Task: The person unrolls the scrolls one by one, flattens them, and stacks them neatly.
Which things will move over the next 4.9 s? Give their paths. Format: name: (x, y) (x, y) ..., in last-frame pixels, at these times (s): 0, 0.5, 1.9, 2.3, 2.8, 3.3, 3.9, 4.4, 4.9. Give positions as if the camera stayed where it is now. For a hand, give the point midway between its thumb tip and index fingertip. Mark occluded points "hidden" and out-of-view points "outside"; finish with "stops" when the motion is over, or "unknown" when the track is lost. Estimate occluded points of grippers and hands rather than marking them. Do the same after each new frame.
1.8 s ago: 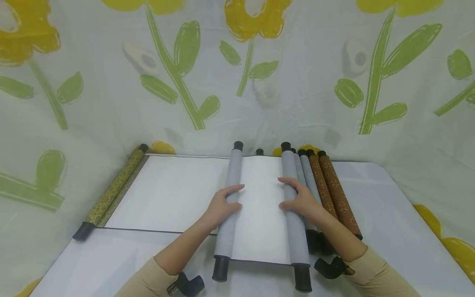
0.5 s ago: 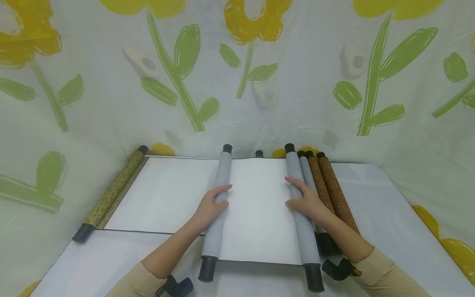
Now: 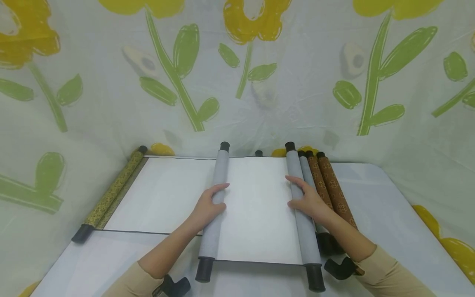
left hand: (224, 195) (222, 195) (208, 198) (206, 198) (203, 196) (197, 194) (196, 196) (187, 191) (187, 192)
right hand: (287, 190) (288, 190) (294, 194) (295, 194) (296, 193) (300, 193) (300, 194) (306, 192) (306, 192)

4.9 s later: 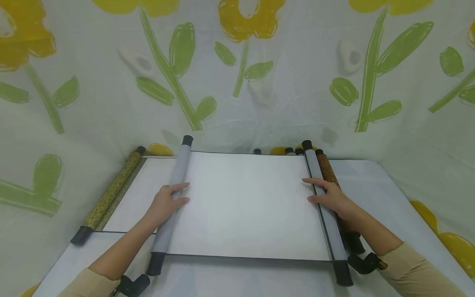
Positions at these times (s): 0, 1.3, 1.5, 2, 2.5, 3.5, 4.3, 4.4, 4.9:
gray scroll with white paper: (248, 202) (242, 200) (241, 200) (240, 200) (230, 198) (200, 193) (199, 192) (199, 193) (201, 196)
left hand: (185, 192) (167, 186) (164, 186) (164, 187) (147, 182) (122, 182) (127, 180) (128, 182) (132, 188)
right hand: (304, 190) (311, 188) (312, 189) (311, 188) (307, 185) (272, 179) (266, 180) stops

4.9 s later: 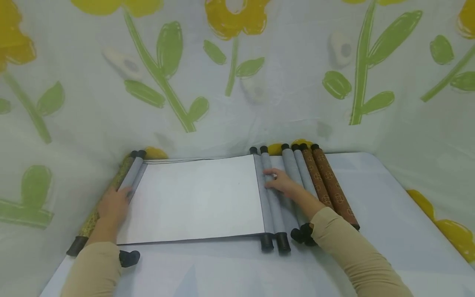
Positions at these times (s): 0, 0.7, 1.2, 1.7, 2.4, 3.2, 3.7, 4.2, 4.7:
left hand: (126, 194) (128, 187) (151, 180) (172, 180) (206, 182) (249, 186) (269, 186) (287, 183) (300, 188)
right hand: (264, 179) (271, 177) (269, 177) (274, 179) (292, 183) (308, 181) (308, 182) (304, 182) (300, 180)

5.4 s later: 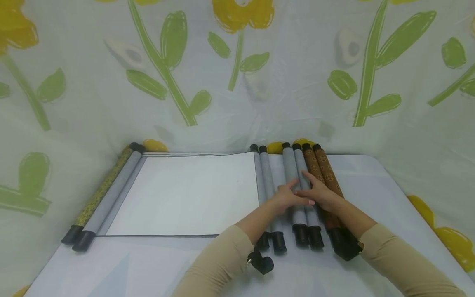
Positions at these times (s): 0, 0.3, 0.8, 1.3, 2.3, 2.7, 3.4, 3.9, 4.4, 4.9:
gray scroll with white paper: (299, 191) (299, 192) (300, 193) (297, 198) (281, 207) (271, 210) (265, 212) (264, 213) (264, 208) (264, 209)
left hand: (305, 189) (304, 190) (308, 191) (305, 193) (294, 204) (280, 205) (263, 202) (260, 204) (255, 200) (251, 201)
right hand: (298, 182) (296, 181) (296, 182) (293, 183) (272, 193) (264, 195) (265, 194) (265, 196) (269, 191) (271, 193)

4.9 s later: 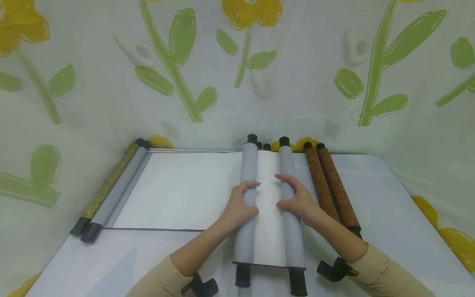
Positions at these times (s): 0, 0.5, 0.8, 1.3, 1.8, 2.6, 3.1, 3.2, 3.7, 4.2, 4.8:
gray scroll with white paper: (269, 205) (268, 205) (268, 207) (266, 205) (265, 203) (262, 203) (262, 203) (263, 204) (262, 204) stops
left hand: (256, 197) (252, 196) (248, 198) (240, 196) (237, 194) (230, 192) (222, 193) (220, 194) (222, 194) (214, 194) (207, 193)
right hand: (276, 190) (281, 188) (284, 190) (290, 188) (288, 187) (290, 185) (298, 187) (300, 187) (297, 187) (300, 188) (304, 188)

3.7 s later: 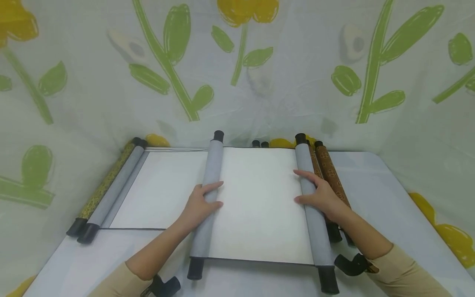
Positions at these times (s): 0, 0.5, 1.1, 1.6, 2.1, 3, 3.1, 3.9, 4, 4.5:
gray scroll with white paper: (260, 203) (258, 203) (257, 204) (255, 206) (253, 205) (249, 207) stops
left hand: (219, 193) (212, 193) (205, 192) (204, 194) (196, 194) (187, 196) (187, 195) (187, 194) (184, 193) (181, 193)
right hand: (294, 185) (297, 186) (301, 187) (301, 188) (307, 186) (308, 187) (308, 187) (308, 187) (309, 187) (312, 189)

